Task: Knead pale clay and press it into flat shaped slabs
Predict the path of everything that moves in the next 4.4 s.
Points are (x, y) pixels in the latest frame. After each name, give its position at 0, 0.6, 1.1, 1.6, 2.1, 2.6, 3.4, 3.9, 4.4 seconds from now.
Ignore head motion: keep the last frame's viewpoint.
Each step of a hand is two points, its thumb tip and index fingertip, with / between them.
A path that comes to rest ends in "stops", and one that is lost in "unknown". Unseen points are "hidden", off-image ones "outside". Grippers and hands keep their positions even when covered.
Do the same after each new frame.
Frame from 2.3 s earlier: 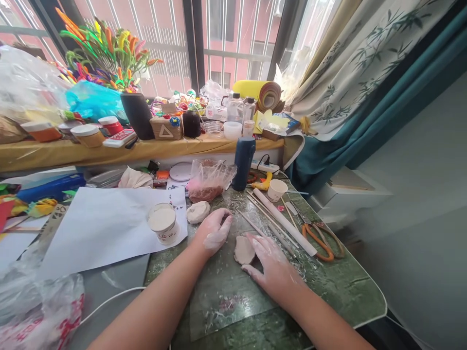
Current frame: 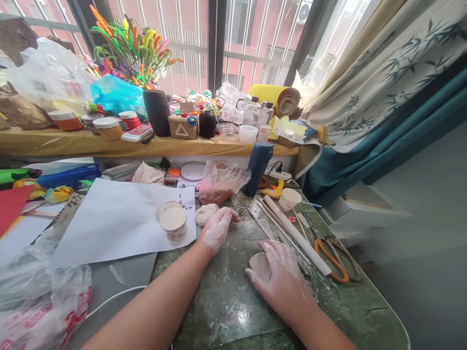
flat pale clay slab: (260, 265) (282, 244) (258, 227) (253, 229) (247, 239) (245, 240) (250, 237) (250, 234) (258, 229)
left hand: (231, 209)/(238, 218) (233, 210)/(238, 217) (249, 229)/(248, 223) (250, 232)/(249, 229) (241, 213)/(243, 214) (241, 213)/(243, 217) (241, 212)/(246, 220) (243, 216)/(246, 222) (256, 243)/(252, 224)
right hand: (255, 269)/(256, 245) (284, 243)/(275, 233) (261, 229)/(264, 215) (254, 236)/(253, 225) (251, 245)/(246, 238) (251, 246)/(247, 237) (253, 245)/(251, 239) (253, 242)/(252, 236) (260, 234)/(259, 228)

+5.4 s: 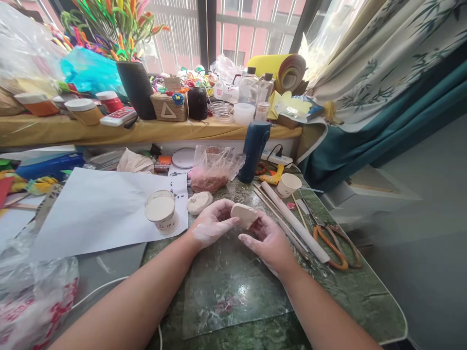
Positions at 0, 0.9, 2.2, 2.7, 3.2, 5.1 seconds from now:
flat pale clay slab: (244, 216) (249, 221) (245, 228) (227, 253) hidden (224, 250)
left hand: (243, 221)/(238, 213) (246, 229)/(242, 221) (239, 218)/(243, 211) (230, 203)/(238, 208) (223, 195)/(232, 203) (215, 187)/(229, 200)
right hand: (242, 235)/(247, 211) (247, 229)/(246, 220) (248, 232)/(243, 224) (243, 247)/(241, 250) unknown

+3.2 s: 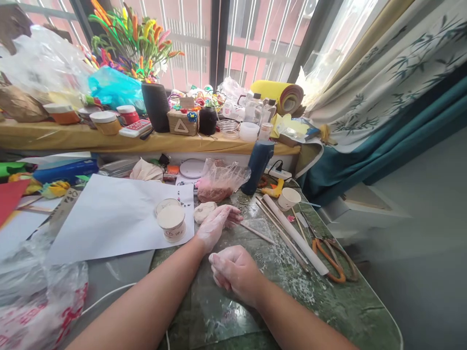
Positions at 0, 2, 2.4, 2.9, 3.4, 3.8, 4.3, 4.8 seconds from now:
flat pale clay slab: hidden (233, 257) (227, 265) (226, 270) (225, 270) (224, 273) (220, 275) (225, 270)
left hand: (232, 205)/(239, 213) (224, 196)/(236, 209) (224, 197)/(238, 211) (221, 196)/(236, 210) (216, 193)/(234, 208) (217, 193)/(235, 208) (219, 194)/(235, 208) (215, 194)/(234, 207)

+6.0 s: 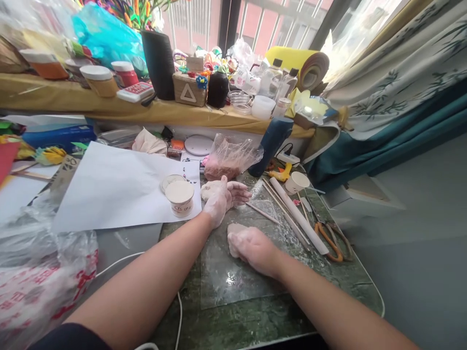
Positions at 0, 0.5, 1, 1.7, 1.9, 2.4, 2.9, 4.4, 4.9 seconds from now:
flat pale clay slab: (236, 238) (240, 242) (242, 240) (234, 243) (237, 245) (237, 249) (237, 246) (233, 240) (235, 248)
left hand: (225, 173)/(245, 191) (231, 175)/(248, 193) (230, 174)/(245, 189) (228, 172)/(243, 189) (229, 173)/(244, 189) (229, 171)/(244, 189) (229, 173)/(245, 189) (240, 178)/(249, 195) (243, 182)/(250, 197)
right hand: (232, 233)/(248, 259) (246, 200)/(256, 224) (229, 200)/(243, 219) (226, 213)/(243, 234) (231, 218)/(248, 240) (211, 219)/(228, 238) (230, 218)/(245, 241) (225, 248)/(231, 222) (228, 263)/(228, 232)

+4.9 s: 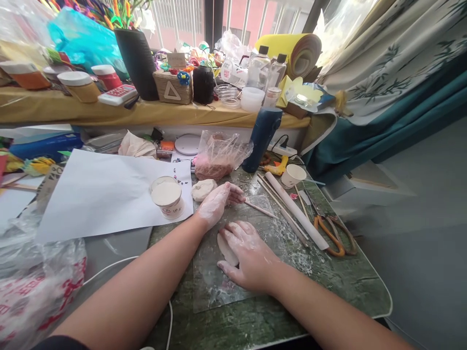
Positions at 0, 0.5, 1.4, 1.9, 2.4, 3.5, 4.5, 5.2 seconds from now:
flat pale clay slab: (228, 248) (235, 268) (244, 270) (258, 288) (285, 315) (238, 232) (232, 234) (231, 236)
left hand: (231, 180)/(241, 195) (232, 182)/(241, 195) (234, 182)/(243, 194) (234, 183)/(241, 193) (234, 183)/(241, 194) (229, 178)/(239, 193) (222, 174)/(237, 187) (217, 171)/(238, 190)
right hand: (219, 265)/(220, 233) (231, 287)/(220, 267) (239, 289)/(234, 256) (256, 312)/(242, 283) outside/(270, 314) (235, 219)/(235, 210) (229, 197)/(242, 212) (222, 221)/(244, 236)

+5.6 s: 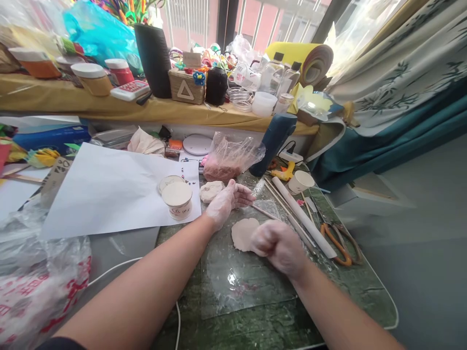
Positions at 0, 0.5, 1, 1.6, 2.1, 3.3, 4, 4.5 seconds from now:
flat pale clay slab: (246, 234) (246, 234) (261, 240) (273, 244) (273, 243) (265, 241) (258, 236) (258, 236)
left hand: (234, 176)/(250, 195) (261, 198)/(252, 215) (278, 205)/(261, 233) (275, 194)/(267, 225) (284, 196)/(271, 226) (284, 221)/(256, 236) (270, 192)/(250, 208) (281, 194)/(261, 207)
right hand: (261, 226)/(278, 244) (313, 203)/(311, 225) (300, 202)/(297, 220) (300, 196)/(292, 218) (302, 194)/(293, 218) (301, 201)/(290, 221) (296, 200)/(289, 221) (296, 200)/(288, 221)

